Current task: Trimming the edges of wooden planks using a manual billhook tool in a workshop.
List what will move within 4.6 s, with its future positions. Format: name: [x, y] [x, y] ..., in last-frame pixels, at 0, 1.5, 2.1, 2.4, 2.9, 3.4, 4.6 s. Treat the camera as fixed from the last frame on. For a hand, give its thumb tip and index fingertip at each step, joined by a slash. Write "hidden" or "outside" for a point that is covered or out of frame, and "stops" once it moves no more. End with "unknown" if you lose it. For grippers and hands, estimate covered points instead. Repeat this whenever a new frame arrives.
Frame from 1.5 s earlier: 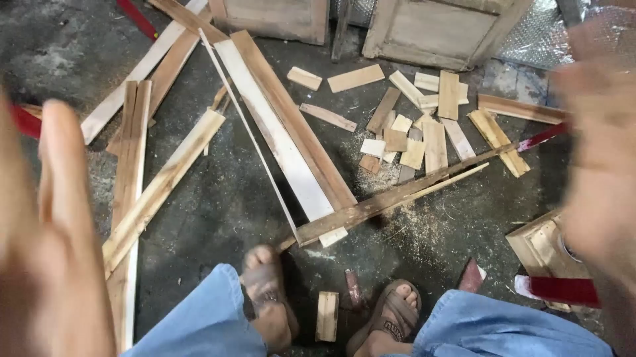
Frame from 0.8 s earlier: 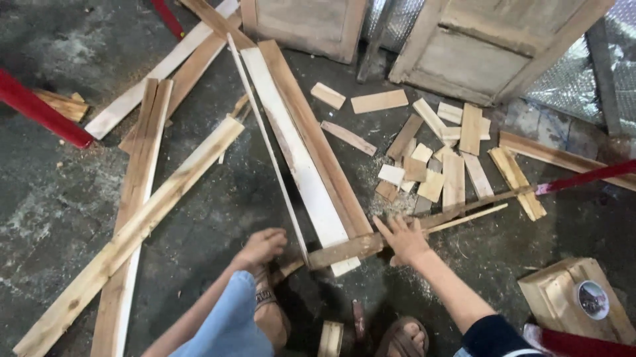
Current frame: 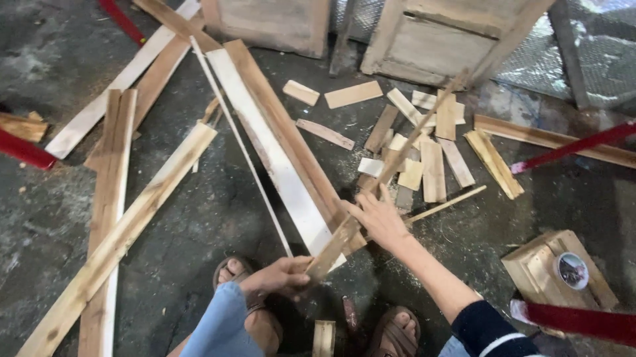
long bark-edged wooden plank: [383, 180] [378, 189] [383, 190] [388, 191] [393, 187] [391, 181] [426, 176]
left hand: [308, 280]/[323, 262] [289, 252]/[291, 245] [298, 238]/[299, 238] [310, 243]/[308, 235] [227, 211]/[223, 207] [281, 212]/[264, 201] [288, 228]/[282, 216]
right hand: [372, 215]/[342, 197] [373, 201]/[364, 202] [364, 200]/[370, 200] [359, 197]/[364, 207] [359, 204]/[368, 208] [349, 195]/[360, 206] [411, 185]/[409, 180]

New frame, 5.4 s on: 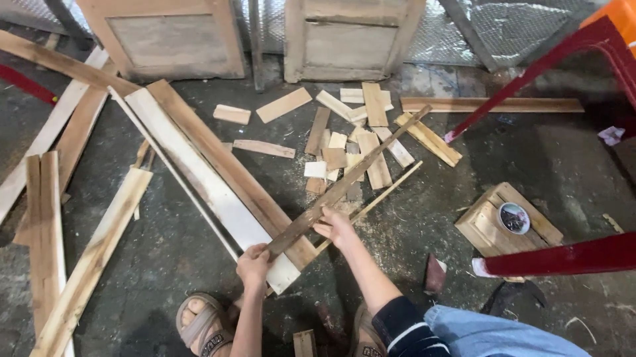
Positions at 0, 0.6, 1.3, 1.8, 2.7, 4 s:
small cup of nails: [514, 218] [514, 218] [511, 214] [506, 218] [455, 263] [450, 274]
thin pale wooden plank: [179, 178] [187, 165] [196, 158] [175, 171] [155, 182] [152, 187]
narrow yellowish pointed plank: [360, 214] [360, 214] [360, 214] [360, 214] [360, 214] [330, 237]
left hand: [267, 253]/[264, 246] [247, 256]/[235, 252] [246, 256]/[231, 250] [250, 257]/[236, 251] [244, 271]/[218, 254] [231, 287]/[212, 263]
right hand: [324, 203]/[329, 207] [418, 217]/[418, 221] [494, 213]/[532, 213] [490, 217]/[512, 228] [442, 260]/[480, 258] [300, 261]/[298, 265]

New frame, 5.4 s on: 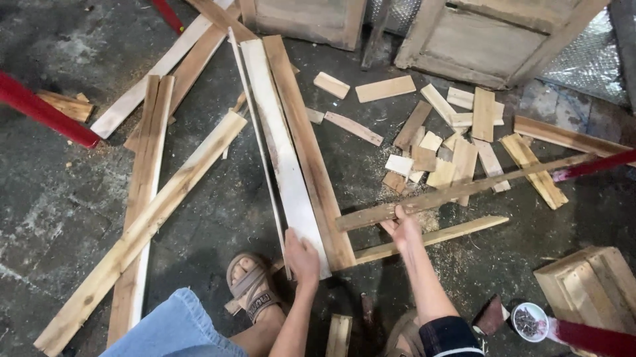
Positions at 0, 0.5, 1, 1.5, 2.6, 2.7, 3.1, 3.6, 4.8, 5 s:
long bark-edged wooden plank: [462, 190] [486, 173] [447, 193] [440, 193] [440, 195] [449, 196] [491, 200] [465, 216] [424, 252] [416, 250]
thin pale wooden plank: [258, 149] [261, 143] [260, 139] [262, 136] [261, 141] [259, 138] [265, 154] [267, 157] [282, 149] [282, 149]
left hand: [303, 240]/[293, 228] [294, 235]/[291, 228] [295, 231]/[294, 226] [299, 231]/[294, 223] [292, 243]/[289, 233] [281, 242]/[280, 234] [276, 253]/[277, 248] [288, 261]/[290, 259] [280, 274]/[282, 272] [270, 277]/[273, 275]
right hand: [399, 202]/[398, 207] [412, 187]/[418, 193] [371, 208]/[373, 212] [371, 205]/[371, 209] [399, 215]/[389, 198] [406, 213]/[398, 207] [445, 216]/[455, 209] [422, 235]/[421, 222] [576, 240]/[573, 226] [533, 241]/[536, 218]

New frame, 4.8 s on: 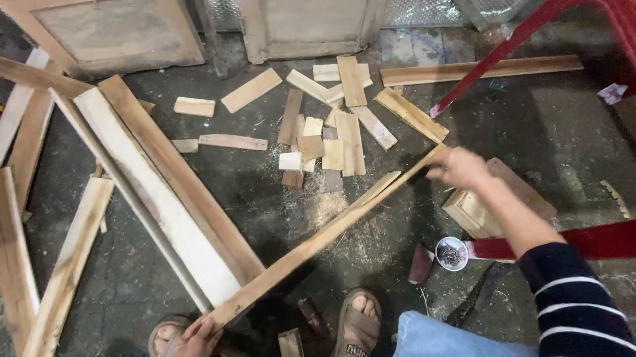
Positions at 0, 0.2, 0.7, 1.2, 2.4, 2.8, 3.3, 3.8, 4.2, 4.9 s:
long bark-edged wooden plank: [328, 236] [325, 235] [326, 235] [326, 234] [307, 228] [305, 233] [298, 235] [271, 237] [259, 179] [108, 249]
narrow yellowish pointed plank: [348, 211] [348, 211] [348, 211] [348, 211] [348, 211] [348, 211] [348, 211] [348, 211] [348, 211] [326, 232]
left hand: [204, 320]/[208, 317] [199, 327]/[203, 321] [194, 333]/[199, 330] [194, 330]/[197, 330] [353, 212]/[348, 211] [347, 215]/[342, 215] [349, 218]/[343, 219] [322, 209]/[319, 209] [259, 178]/[264, 176] [107, 252]/[118, 255]
right hand: [430, 176]/[427, 164] [408, 187]/[406, 165] [393, 189]/[399, 175] [390, 190]/[401, 179] [360, 210]/[368, 208] [356, 213]/[370, 215] [355, 216]/[366, 213] [440, 173]/[448, 155] [323, 281]/[315, 251] [265, 280]/[246, 273]

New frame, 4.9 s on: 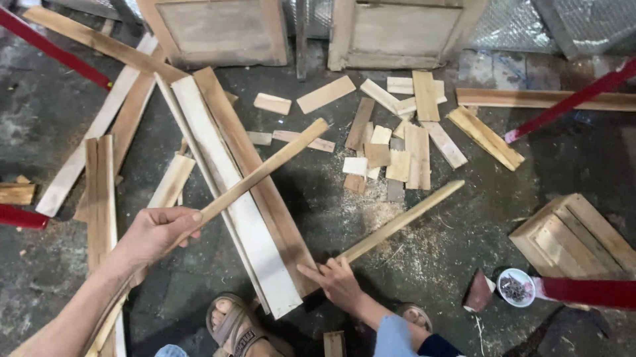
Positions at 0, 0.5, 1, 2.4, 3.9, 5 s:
long bark-edged wooden plank: [199, 218] [198, 231] [192, 234] [195, 227] [181, 271] [192, 249]
small slatted wooden stool: [574, 241] [574, 241] [580, 232] [554, 240] [516, 195] [494, 198]
narrow yellowish pointed plank: [378, 236] [377, 254] [359, 256] stops
left hand: [199, 220]/[205, 224] [212, 228]/[215, 229] [183, 238]/[183, 237] [211, 222]/[213, 226] [189, 266]/[189, 272] [193, 248]/[194, 252]
right hand: [316, 273]/[300, 263] [307, 284]/[286, 275] [539, 226]/[527, 229] [568, 245]/[589, 256] [541, 211]/[561, 220] [532, 219]/[573, 220]

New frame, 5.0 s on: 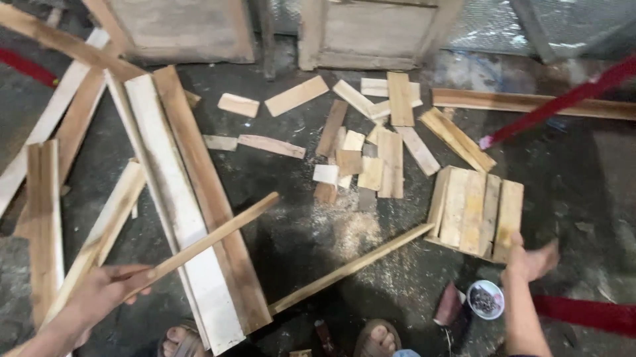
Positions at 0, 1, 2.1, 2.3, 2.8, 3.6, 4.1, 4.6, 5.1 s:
long bark-edged wooden plank: [149, 278] [154, 285] [119, 295] [131, 281] [171, 265] [286, 235] [291, 232] stops
small slatted wooden stool: [477, 213] [479, 211] [419, 162] [376, 176] [325, 213] [325, 213] [320, 221] stops
narrow yellowish pointed plank: [338, 275] [338, 275] [338, 275] [338, 275] [343, 283] [373, 309] [370, 301] stops
left hand: [149, 278]/[152, 279] [162, 283]/[168, 287] [137, 281]/[145, 283] [148, 269]/[156, 274] [237, 240]/[235, 238] [358, 212]/[360, 212] [356, 212]/[359, 212] [358, 213]/[352, 209] [362, 217]/[352, 214]
right hand: [515, 236]/[555, 240] [509, 234]/[520, 234] [429, 176]/[453, 153] [409, 192]/[422, 170] [378, 260]/[391, 258] [397, 290]/[403, 290] [355, 258]/[369, 242] [384, 254]/[386, 242] [367, 216]/[366, 208]

